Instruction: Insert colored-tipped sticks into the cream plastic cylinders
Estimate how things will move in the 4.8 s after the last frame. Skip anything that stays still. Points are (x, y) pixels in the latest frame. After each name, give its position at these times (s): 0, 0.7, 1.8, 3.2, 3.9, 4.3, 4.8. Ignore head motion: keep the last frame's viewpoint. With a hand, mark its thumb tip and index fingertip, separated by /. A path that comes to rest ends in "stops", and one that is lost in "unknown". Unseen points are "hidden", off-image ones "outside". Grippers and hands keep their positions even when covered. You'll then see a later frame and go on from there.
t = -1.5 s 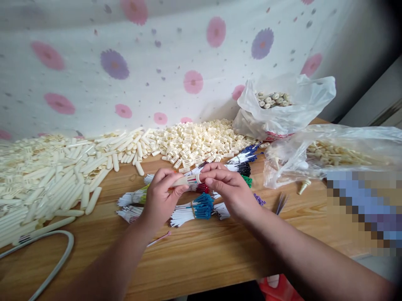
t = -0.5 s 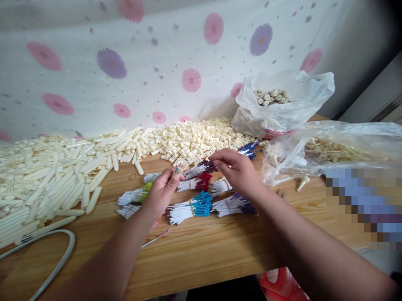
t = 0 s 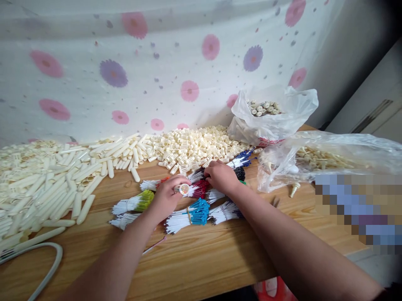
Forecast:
cream slotted plastic cylinder: (182, 190) (194, 199) (168, 190) (181, 202) (186, 191) (189, 190) (187, 188)
maroon-tipped white stick: hidden hidden (186, 199) (191, 199) (194, 190) hidden hidden
left hand: (186, 187)/(191, 186) (185, 196)/(197, 188) (188, 194)/(189, 201) (190, 199)/(188, 203) (185, 195)/(191, 187) (189, 195)/(189, 189) (185, 190)/(185, 186)
right hand: (208, 177)/(207, 178) (216, 167)/(215, 169) (194, 187)/(193, 190) (207, 211)/(196, 213) (204, 192)/(196, 189) (203, 190)/(201, 192) (203, 190)/(195, 189)

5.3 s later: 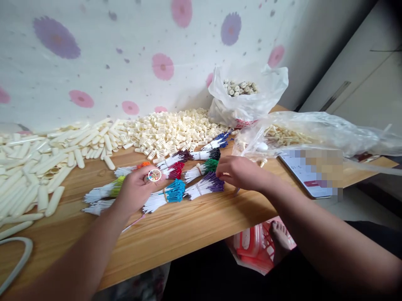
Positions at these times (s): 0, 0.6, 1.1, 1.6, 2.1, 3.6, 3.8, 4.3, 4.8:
cream slotted plastic cylinder: (153, 176) (196, 175) (191, 186) (173, 178) (176, 181) (193, 174) (194, 174) (192, 170) (178, 164)
purple-tipped white stick: hidden hidden (205, 176) (194, 185) (203, 175) hidden hidden hidden hidden
left hand: (167, 177)/(163, 181) (212, 179)/(213, 187) (202, 184)/(202, 187) (197, 180)/(197, 185) (196, 175)/(194, 177) (192, 180)/(195, 169) (195, 180)/(193, 172) (191, 174)/(187, 167) (186, 166)/(182, 172)
right hand: (224, 175)/(222, 181) (216, 177)/(218, 181) (215, 173)/(213, 180) (206, 175)/(204, 171) (224, 166)/(224, 168) (210, 176)/(208, 177) (211, 174)/(208, 177) (206, 169)/(203, 171) (215, 160)/(213, 163)

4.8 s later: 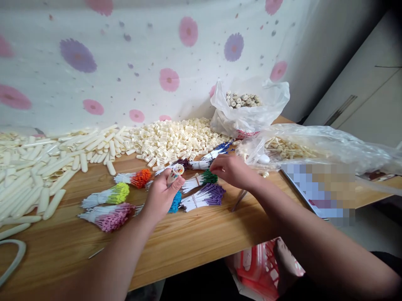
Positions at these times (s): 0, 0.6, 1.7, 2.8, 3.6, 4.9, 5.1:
cream slotted plastic cylinder: (175, 173) (198, 199) (172, 184) (178, 194) (183, 184) (185, 177) (178, 170)
green-tipped white stick: hidden hidden (189, 189) (190, 197) hidden hidden hidden
left hand: (183, 177)/(179, 182) (190, 192)/(199, 190) (190, 187)/(189, 191) (187, 185)/(187, 188) (182, 191)/(183, 176) (182, 182)/(179, 177) (178, 176)/(176, 179)
right hand: (214, 171)/(211, 174) (214, 170)/(216, 173) (196, 185)/(196, 187) (202, 205)/(193, 208) (201, 188)/(197, 187) (218, 166)/(213, 169) (230, 153)/(233, 163)

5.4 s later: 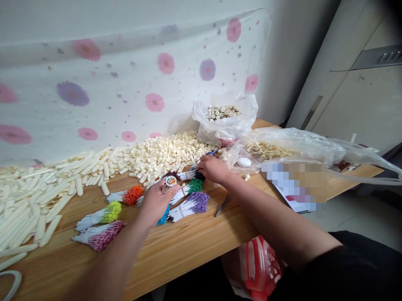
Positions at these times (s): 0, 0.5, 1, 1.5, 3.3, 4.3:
cream slotted plastic cylinder: (170, 183) (193, 181) (174, 179) (164, 182) (171, 184) (173, 177)
black-tipped white stick: hidden hidden (188, 178) (182, 179) (175, 181) hidden
left hand: (179, 184)/(176, 191) (194, 181)/(196, 176) (188, 182)/(187, 187) (182, 180)/(182, 185) (179, 179)/(177, 178) (176, 182)/(173, 175)
right hand: (199, 169)/(200, 171) (206, 162)/(203, 162) (195, 177)/(192, 179) (187, 176)/(188, 178) (182, 183)/(175, 185) (186, 174)/(182, 177)

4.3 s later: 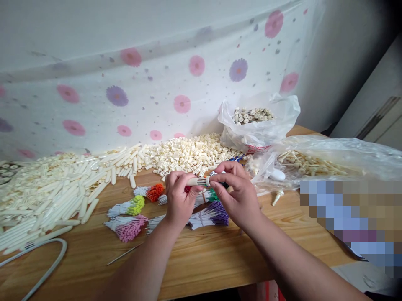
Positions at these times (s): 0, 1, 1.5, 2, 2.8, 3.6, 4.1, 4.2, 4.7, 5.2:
cream slotted plastic cylinder: (199, 181) (194, 179) (198, 176) (189, 179) (185, 179) (191, 187) (190, 190) stops
blue-tipped white stick: hidden hidden hidden (211, 191) (203, 193) (207, 193) (202, 200) stops
left hand: (202, 188)/(197, 179) (197, 179)/(196, 178) (196, 178)/(195, 176) (208, 183)/(207, 189) (209, 185)/(208, 189) (198, 180)/(199, 184) stops
right hand: (213, 182)/(209, 184) (239, 166)/(240, 164) (241, 166)/(239, 167) (220, 180)/(216, 185) (214, 178)/(207, 175) (227, 204)/(219, 203) (216, 212)/(211, 213) (217, 213)/(212, 213) (213, 216)/(207, 216) (213, 212)/(208, 213)

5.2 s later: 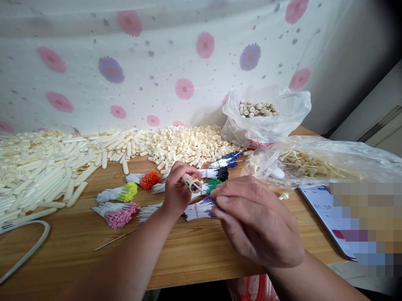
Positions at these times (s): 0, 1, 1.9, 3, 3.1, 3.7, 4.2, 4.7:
cream slotted plastic cylinder: (190, 182) (196, 175) (195, 172) (198, 172) (198, 173) (201, 182) (224, 195) (229, 200)
blue-tipped white stick: (204, 191) (207, 177) hidden hidden hidden hidden hidden hidden
metal tweezers: hidden hidden hidden hidden hidden (246, 220) (278, 220) (339, 247)
left hand: (200, 173)/(201, 177) (202, 185)/(197, 164) (198, 179)/(194, 165) (198, 176)/(201, 172) (198, 177)/(202, 173) (195, 189)/(216, 195) (217, 202)/(229, 214) (228, 204)/(233, 207)
right hand: (219, 208)/(215, 209) (216, 180)/(212, 178) (215, 177)/(207, 176) (216, 183)/(205, 173) (216, 185)/(204, 175) (256, 212)/(247, 213) (276, 214)/(271, 218) (294, 237)/(300, 238)

